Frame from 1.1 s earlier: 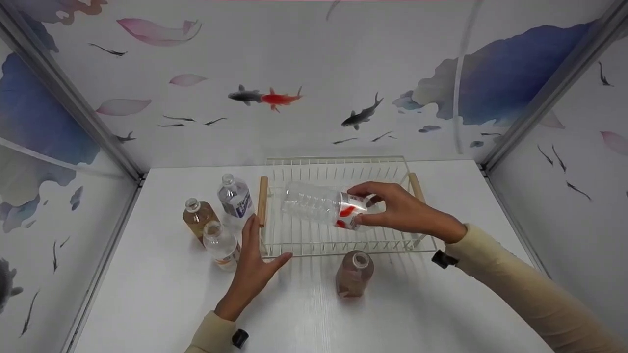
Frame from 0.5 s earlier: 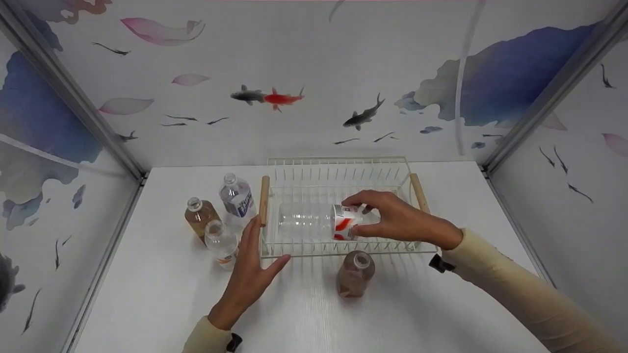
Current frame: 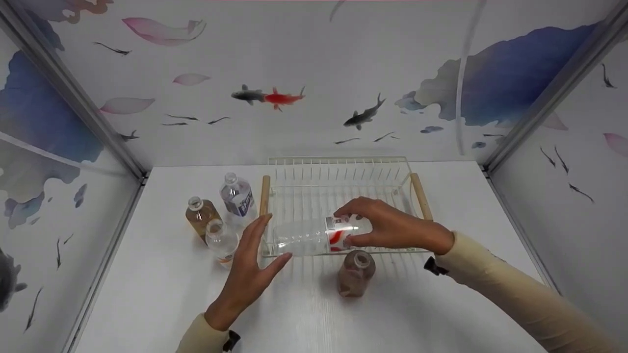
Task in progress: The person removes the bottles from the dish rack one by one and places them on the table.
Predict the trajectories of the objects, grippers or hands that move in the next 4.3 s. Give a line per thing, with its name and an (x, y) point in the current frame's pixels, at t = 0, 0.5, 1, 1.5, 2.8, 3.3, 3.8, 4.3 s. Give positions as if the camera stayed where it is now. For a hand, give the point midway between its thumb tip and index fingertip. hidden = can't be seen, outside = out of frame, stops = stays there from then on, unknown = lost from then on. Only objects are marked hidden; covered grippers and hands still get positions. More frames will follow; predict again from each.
clear plastic bottle with red and white label: (320, 235) (319, 240) (319, 249) (318, 256) (309, 260) (310, 268) (312, 270) (315, 276)
left hand: (287, 235) (307, 242) (325, 249) (328, 257) (313, 263) (314, 270) (317, 272) (320, 276)
right hand: (344, 231) (340, 238) (336, 247) (334, 253) (357, 230) (371, 226) (379, 225) (380, 227)

